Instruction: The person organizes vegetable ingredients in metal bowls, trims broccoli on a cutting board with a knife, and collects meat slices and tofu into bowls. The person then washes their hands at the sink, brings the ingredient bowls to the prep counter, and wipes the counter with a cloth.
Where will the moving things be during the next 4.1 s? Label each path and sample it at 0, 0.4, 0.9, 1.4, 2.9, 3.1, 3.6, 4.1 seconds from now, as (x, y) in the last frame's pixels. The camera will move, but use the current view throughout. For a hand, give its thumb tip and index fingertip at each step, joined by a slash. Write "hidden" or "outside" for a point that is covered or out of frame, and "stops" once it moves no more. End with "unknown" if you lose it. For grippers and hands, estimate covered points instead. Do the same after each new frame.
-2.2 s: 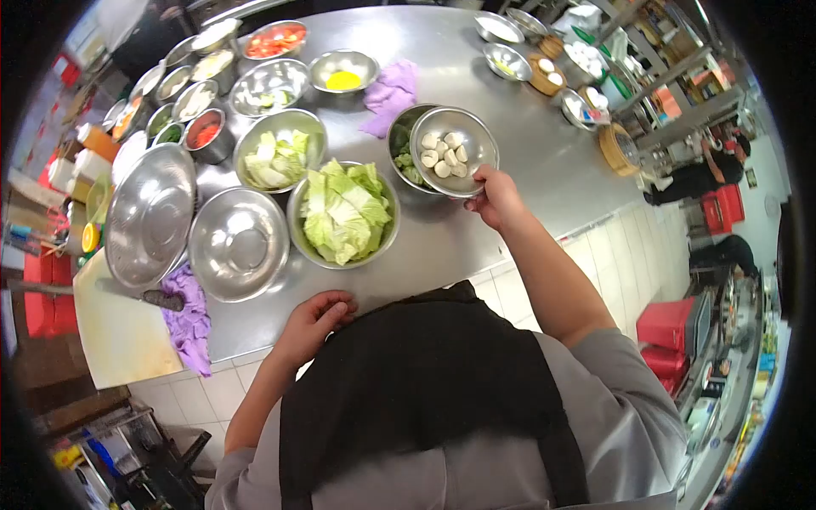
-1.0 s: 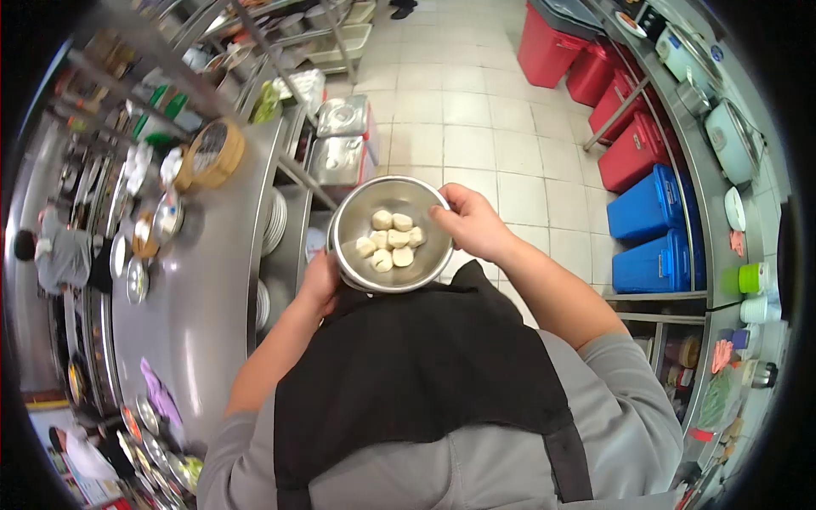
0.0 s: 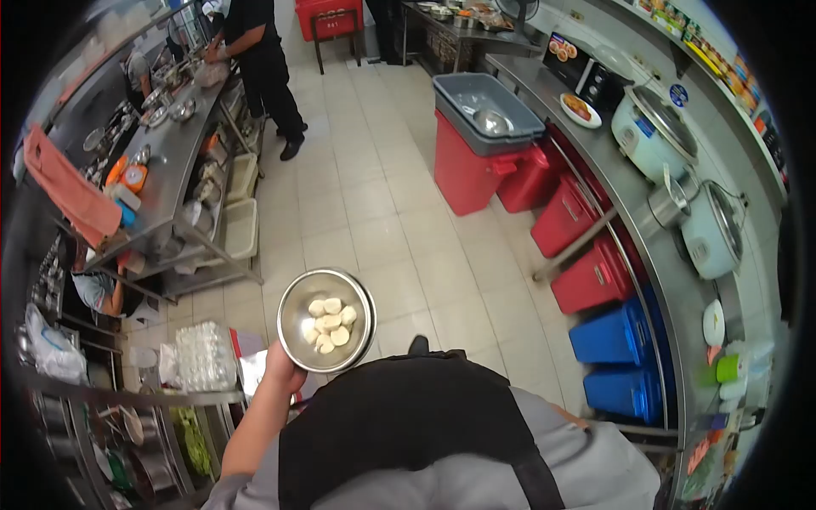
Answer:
shallow steel bowl of round white pieces: (324, 320) (301, 191) (327, 99) (343, 49) (396, 12) (402, 11) stops
deep steel bowl of broccoli: (333, 323) (308, 192) (332, 94) (346, 50) hidden hidden hidden (403, 7)
left hand: (294, 323)/(311, 316) (279, 193)/(294, 192) (308, 99)/(316, 102) (332, 46)/(339, 49) (388, 8)/(392, 13) (393, 7)/(396, 11) stops
right hand: (517, 416)/(518, 416) (451, 186)/(454, 189) (415, 127)/(416, 130) (409, 63)/(408, 65) (435, 4)/(436, 5) (435, 6)/(435, 6) (437, 7)/(438, 8) (429, 3)/(431, 4)

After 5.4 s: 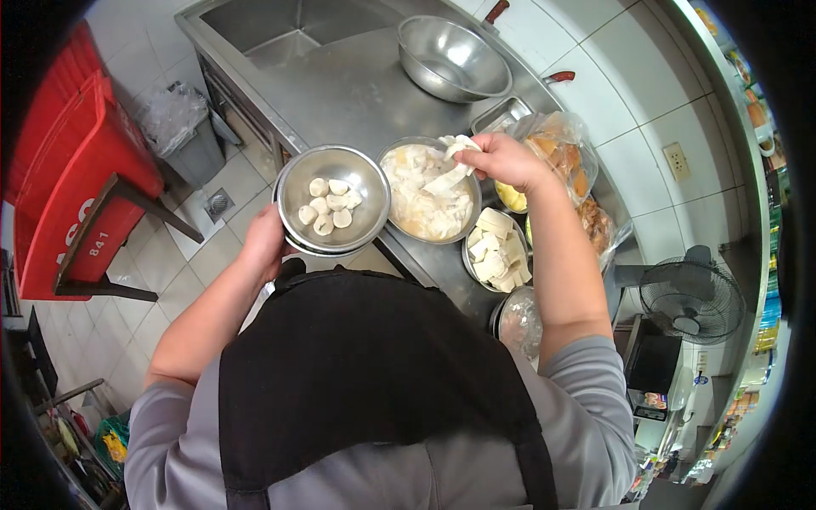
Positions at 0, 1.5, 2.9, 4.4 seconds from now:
shallow steel bowl of round white pieces: (333, 199) (319, 196) (328, 197) (314, 200)
white squid slices: (451, 162) (330, 211) (336, 212) (324, 214)
long white squid strip: hidden hidden (396, 142) (290, 214)
left hand: (285, 197)/(299, 203) (267, 200)/(287, 207) (275, 197)/(292, 205) (260, 204)/(280, 209)
right hand: (455, 158)/(460, 167) (443, 195)/(437, 186) (440, 128)/(423, 119) (456, 211)/(461, 201)

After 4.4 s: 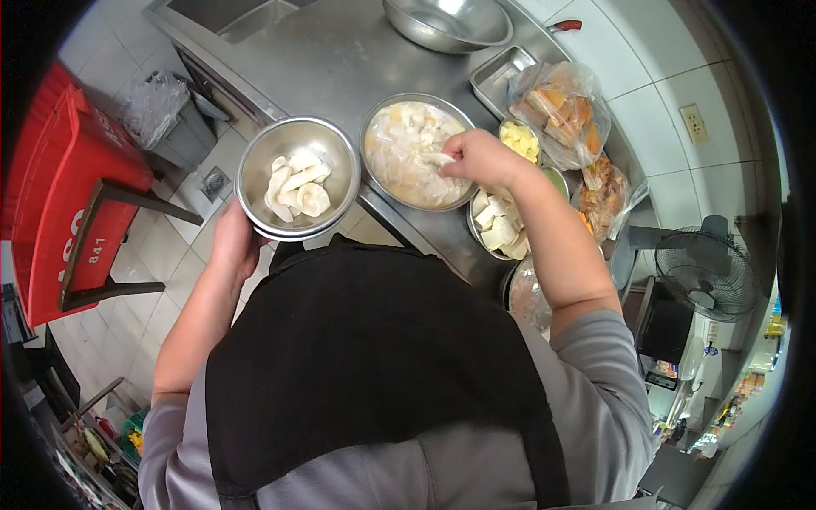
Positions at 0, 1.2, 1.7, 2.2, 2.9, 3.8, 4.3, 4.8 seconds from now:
shallow steel bowl of round white pieces: (298, 176) (295, 182) (294, 182) (293, 185) stops
white squid slices: (310, 189) (307, 197) (306, 198) (305, 199) (304, 203) stops
long white squid strip: (275, 193) (272, 200) (272, 201) (270, 203) (268, 209) stops
handful of white squid slices: (440, 159) (463, 128) (449, 123) (454, 135) (416, 139) (460, 118) (410, 119) (387, 130)
left hand: (244, 188)/(266, 189) (243, 195)/(262, 194) (240, 194)/(260, 194) (242, 197)/(261, 197) (240, 204)/(260, 203) stops
right hand: (446, 174)/(451, 164) (470, 134)/(467, 126) (452, 131)/(454, 125) (455, 140)/(459, 136) (411, 150)/(422, 146) (468, 122)/(460, 120) (408, 135)/(409, 123) (389, 146)/(393, 126)

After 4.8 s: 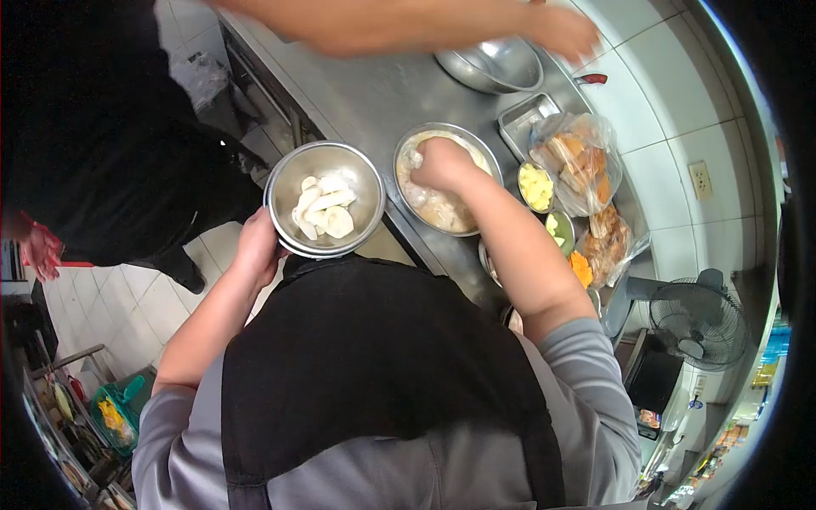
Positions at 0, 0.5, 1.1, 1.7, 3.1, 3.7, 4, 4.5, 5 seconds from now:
shallow steel bowl of round white pieces: (325, 198) (327, 197) (328, 198) (324, 197) (356, 135) (333, 151) hidden hidden hidden
deep steel bowl of broccoli: hidden (321, 206) (320, 206) (316, 206) (291, 198) (223, 170) (252, 177) (191, 223) (158, 349)
handful of white squid slices: (417, 159) (458, 156) (388, 134) (323, 208) (343, 141) (331, 155) hidden hidden hidden
left hand: (276, 199)/(290, 207) (275, 198)/(291, 205) (279, 198)/(294, 205) (274, 197)/(288, 201) (255, 203)/(266, 202) (172, 195)/(195, 190) (194, 183)/(216, 182) (131, 242)/(148, 218) (134, 373)/(148, 355)
right hand: (417, 175)/(422, 157) (448, 166)/(452, 165) (362, 150)/(365, 137) (358, 161)/(356, 141) (400, 106)/(406, 98) (370, 129)/(375, 119) (290, 162)/(291, 149) (225, 196)/(218, 187) (162, 311)/(159, 311)

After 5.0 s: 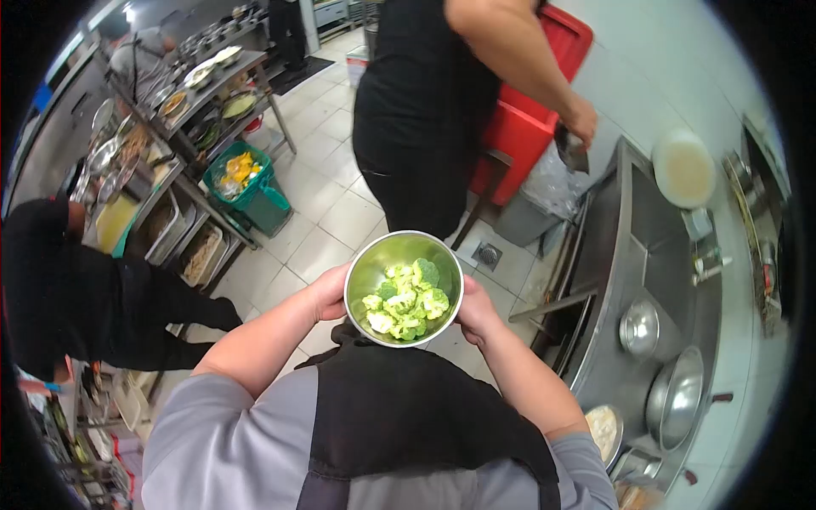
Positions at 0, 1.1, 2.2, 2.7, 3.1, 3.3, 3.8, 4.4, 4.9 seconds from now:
shallow steel bowl of round white pieces: hidden (218, 133) (304, 23) outside outside (443, 1) hidden hidden hidden
deep steel bowl of broccoli: (404, 288) (216, 128) (304, 17) outside outside outside stops
left hand: (372, 262)/(391, 275) (201, 129)/(213, 128) (292, 16)/(303, 18) outside outside outside stops
right hand: (441, 289)/(440, 286) (264, 65)/(275, 65) (358, 12)/(365, 10) (375, 9)/(380, 11) (389, 20)/(394, 21) (394, 24)/(400, 26) (456, 54)/(462, 58) (477, 72)/(480, 78) (478, 65)/(485, 73)

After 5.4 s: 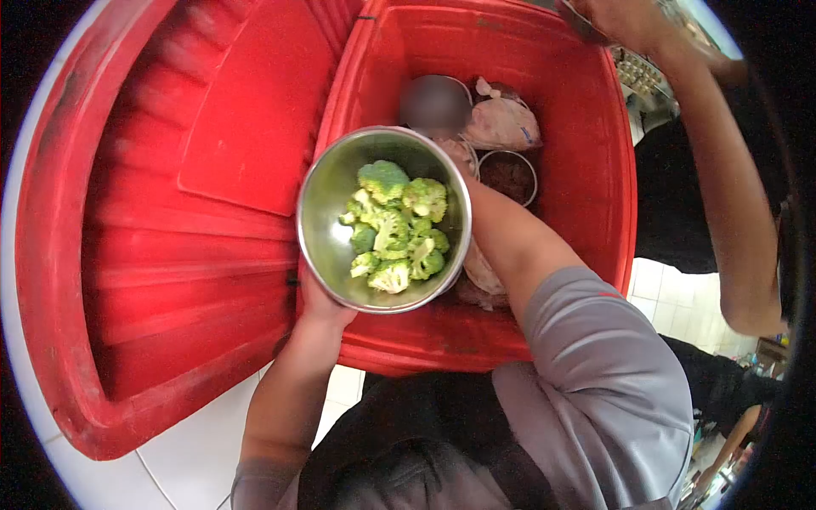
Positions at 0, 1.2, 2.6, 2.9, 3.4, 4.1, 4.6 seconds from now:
deep steel bowl of broccoli: (384, 219) (394, 200) (360, 216) (360, 225) (361, 219) (359, 221) (370, 219)
handful of raw pink meat slices: hidden (342, 126) (332, 223) (332, 229) (333, 224) (331, 224) (341, 221)
left hand: (316, 234)/(342, 208) (321, 229)/(360, 225) (299, 236)/(325, 202) (305, 236)/(329, 207) (306, 235)/(329, 206) (305, 232)/(327, 203) (344, 238)/(328, 202)
right hand: (424, 178)/(427, 172) (280, 116)/(299, 106) (462, 173)/(463, 163) (443, 173)/(446, 165) (449, 182)/(448, 166) (448, 181)/(452, 173) (432, 176)/(441, 177)

